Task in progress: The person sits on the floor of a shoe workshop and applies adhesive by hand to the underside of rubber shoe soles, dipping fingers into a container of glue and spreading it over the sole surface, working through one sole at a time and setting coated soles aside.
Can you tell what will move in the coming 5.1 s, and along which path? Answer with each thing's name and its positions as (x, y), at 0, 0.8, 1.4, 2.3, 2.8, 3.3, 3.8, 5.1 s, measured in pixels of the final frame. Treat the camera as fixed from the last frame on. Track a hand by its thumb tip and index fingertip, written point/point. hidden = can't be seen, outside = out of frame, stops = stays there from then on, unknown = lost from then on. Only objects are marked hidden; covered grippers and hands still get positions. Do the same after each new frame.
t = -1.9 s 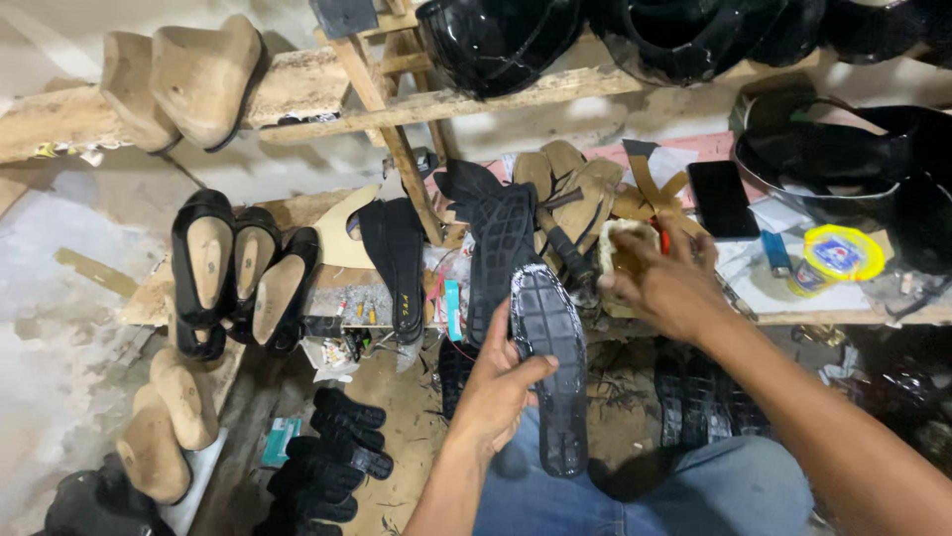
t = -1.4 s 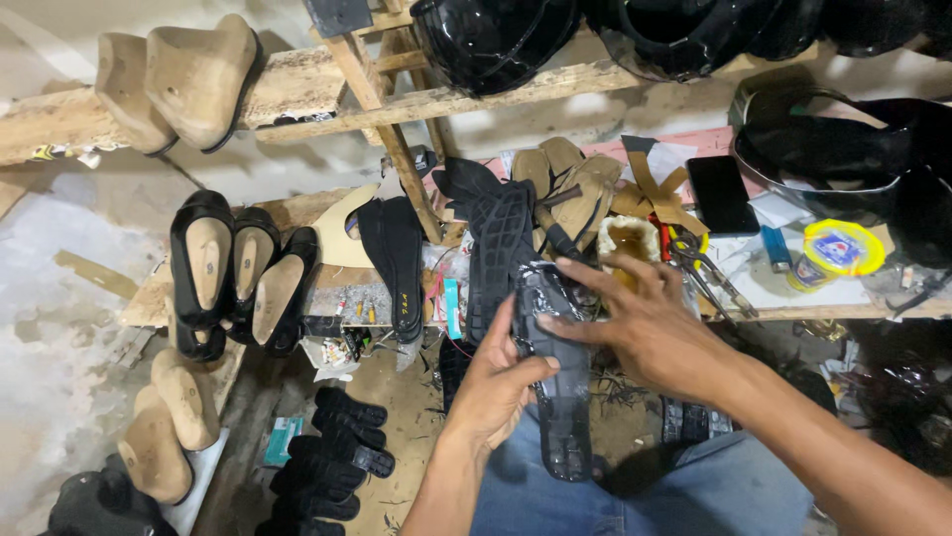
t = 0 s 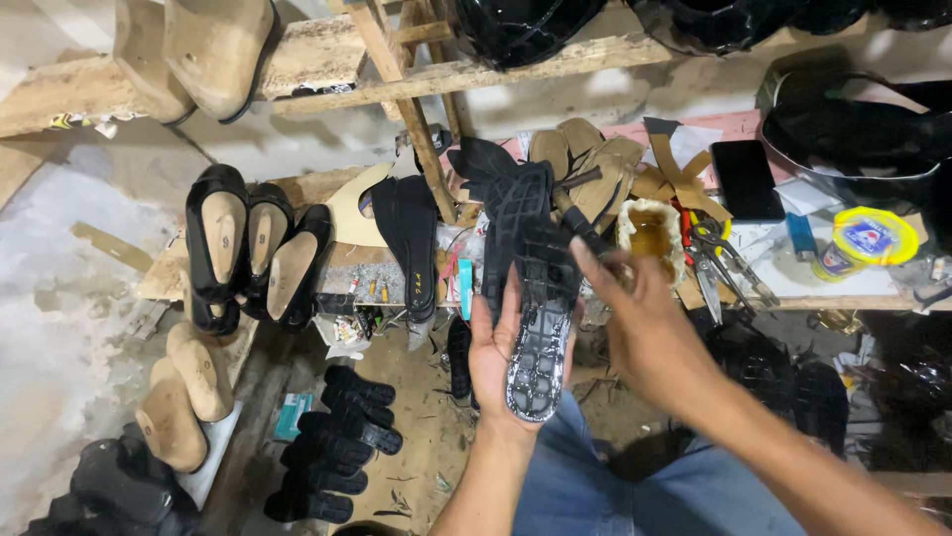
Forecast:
black rubber shoe sole: (543, 320) (538, 328) (477, 311) (434, 454) (483, 423) hidden hidden hidden
black rubber shoe sole: (515, 213) (515, 213) (515, 213) (515, 213) (515, 213) (515, 213) (515, 213) (541, 284)
left hand: (476, 300)/(516, 264) (460, 300)/(515, 258) (414, 297)/(481, 273) (405, 420)/(423, 423) (466, 371)/(483, 380) (454, 339)/(423, 342) (533, 303)/(504, 270) (525, 301)/(523, 289)
right hand: (622, 323)/(573, 247) (615, 369)/(510, 366) (593, 357)/(528, 311) (719, 385)/(763, 320) (705, 404)/(733, 341) (660, 415)/(669, 358) (640, 425)/(646, 361) (658, 257)/(675, 247)

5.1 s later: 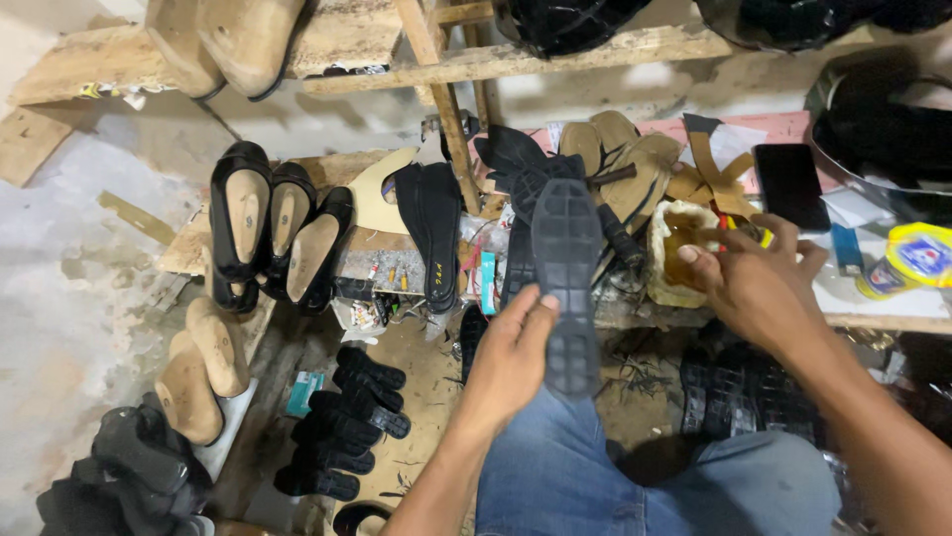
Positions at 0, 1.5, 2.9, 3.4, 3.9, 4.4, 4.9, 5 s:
black rubber shoe sole: (568, 286) (556, 286) (570, 370) (578, 360) (583, 361) (564, 346) (576, 342) (578, 345)
left hand: (550, 301)/(547, 289) (555, 291)/(557, 277) (577, 361)/(564, 305) (584, 365)/(593, 293) (593, 373)/(593, 287) (562, 320)/(545, 291) (576, 343)/(572, 303) (576, 343)/(569, 301)
right hand: (690, 263)/(707, 254) (674, 354)/(613, 332) (649, 276)/(668, 242) (669, 321)/(627, 282) (685, 314)/(609, 295) (659, 307)/(629, 271) (661, 263)/(676, 250) (666, 264)/(685, 248)

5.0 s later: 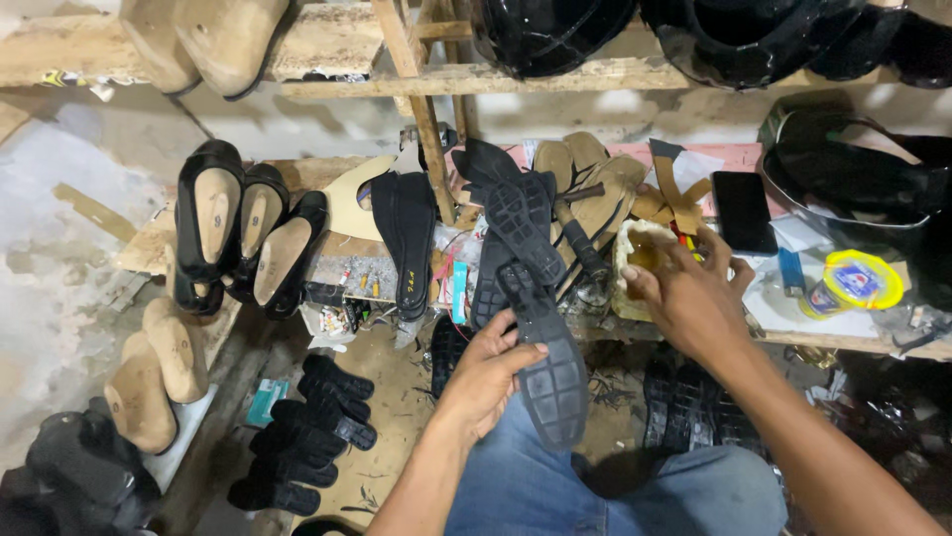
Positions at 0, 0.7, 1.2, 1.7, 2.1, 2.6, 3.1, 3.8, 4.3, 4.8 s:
black rubber shoe sole: (544, 354) (557, 356) (558, 344) (574, 328) (582, 328) (570, 326) (568, 330) (571, 335) (564, 329) (537, 307)
left hand: (542, 352)/(537, 311) (561, 358)/(560, 317) (564, 360)/(561, 315) (581, 333)/(576, 282) (592, 349)/(577, 276) (571, 351)/(576, 281) (568, 351)/(571, 282) (569, 360)/(574, 285) (563, 346)/(564, 275) (551, 340)/(543, 281)
right hand: (629, 278)/(648, 264) (647, 293)/(656, 288) (654, 295)/(669, 286) (652, 297)/(633, 269) (652, 314)/(590, 299) (650, 294)/(610, 255) (639, 298)/(603, 258) (642, 285)/(608, 238) (652, 311)/(585, 297) (634, 321)/(584, 311)

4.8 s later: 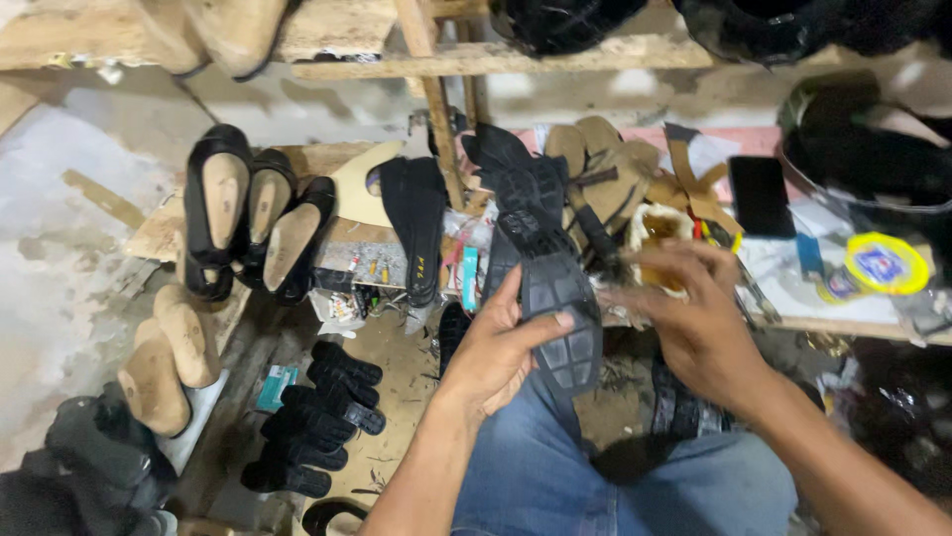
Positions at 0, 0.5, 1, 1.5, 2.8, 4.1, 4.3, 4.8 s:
black rubber shoe sole: (550, 293) (532, 282) (528, 277) (504, 273) (562, 343) (555, 342) (560, 340) (551, 346)
left hand: (566, 327)/(557, 267) (560, 323)/(535, 253) (555, 308)/(527, 241) (534, 293)/(458, 258) (567, 308)/(566, 265) (553, 318)/(553, 282) (558, 334)/(545, 268) (546, 334)/(517, 290)
right hand: (650, 307)/(600, 297) (650, 307)/(672, 271) (639, 324)/(588, 313) (618, 348)/(580, 325) (649, 296)/(602, 290) (643, 356)/(581, 329) (651, 322)/(596, 297) (633, 306)/(586, 272)

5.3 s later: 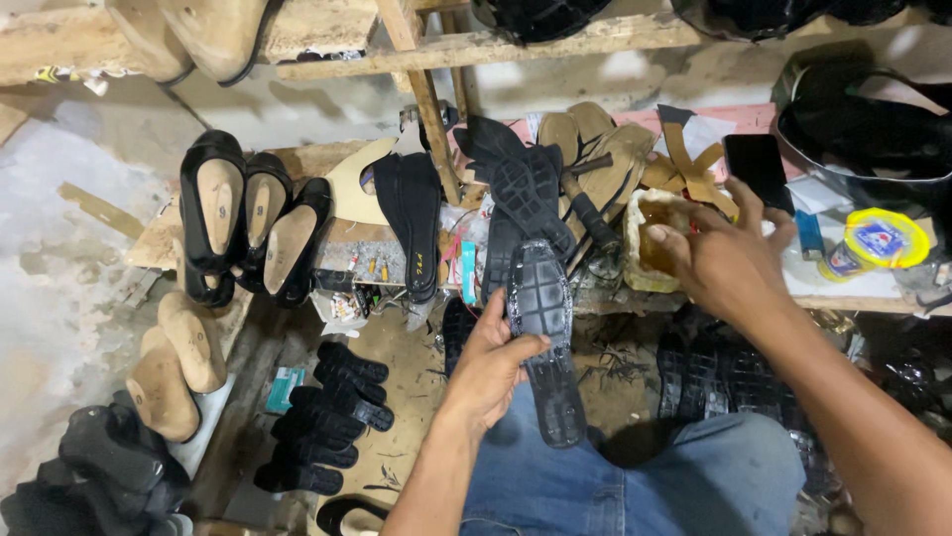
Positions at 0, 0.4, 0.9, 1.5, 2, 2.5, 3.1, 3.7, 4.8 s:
black rubber shoe sole: (544, 339) (567, 342) (564, 363) (533, 305) (542, 290) (546, 317) (539, 329) (533, 333) outside
left hand: (544, 344)/(518, 281) (564, 348)/(549, 262) (505, 278)/(548, 271) (461, 282)/(527, 255) (453, 267)/(523, 217) (472, 287)/(535, 254) (474, 299)/(529, 264) (461, 294)/(524, 266) (538, 235)/(499, 185)
right hand: (656, 241)/(673, 232) (656, 327)/(574, 297) (643, 335)/(551, 339) (602, 374)/(601, 267) (635, 367)/(614, 266) (642, 359)/(595, 272) (615, 395)/(519, 396) (608, 425)/(516, 422) outside

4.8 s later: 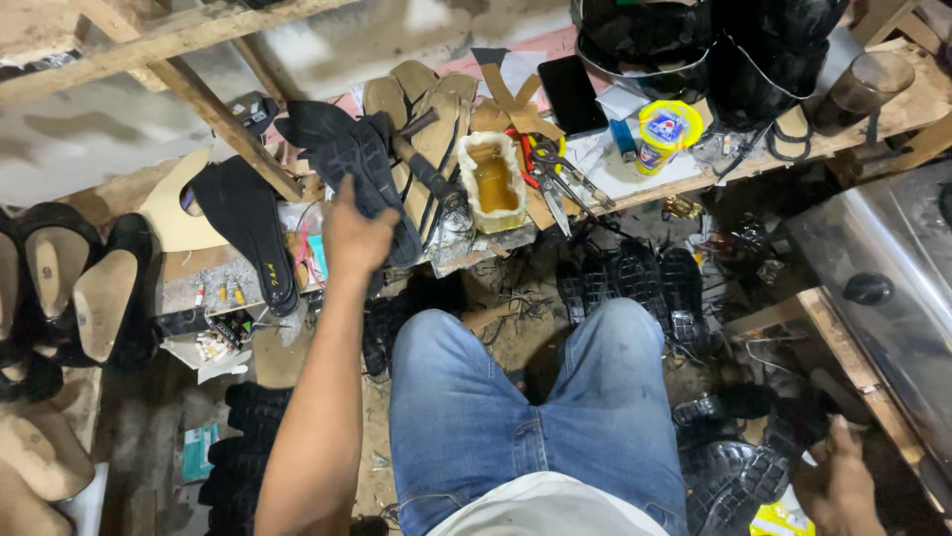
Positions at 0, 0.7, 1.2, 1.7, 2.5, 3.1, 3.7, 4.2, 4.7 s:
black rubber shoe sole: (364, 194) (351, 200) (386, 270) (387, 238) (415, 262) (421, 269) (361, 258) (342, 212) (422, 321)
left hand: (398, 209)/(343, 169) (381, 236)/(361, 205) (385, 282)/(400, 245) (411, 290)/(421, 278) (414, 268)/(433, 243) (410, 267)/(426, 247) (397, 264)/(360, 251) (414, 280)/(355, 227) (438, 294)/(418, 252)
right hand: (842, 406)/(829, 399) (725, 350)/(751, 322) (497, 221)/(499, 181) (509, 199)/(530, 190) (496, 266)/(444, 259) (491, 277)/(454, 277) (508, 296)/(456, 291) (507, 309)/(451, 287) (509, 263)/(433, 236)

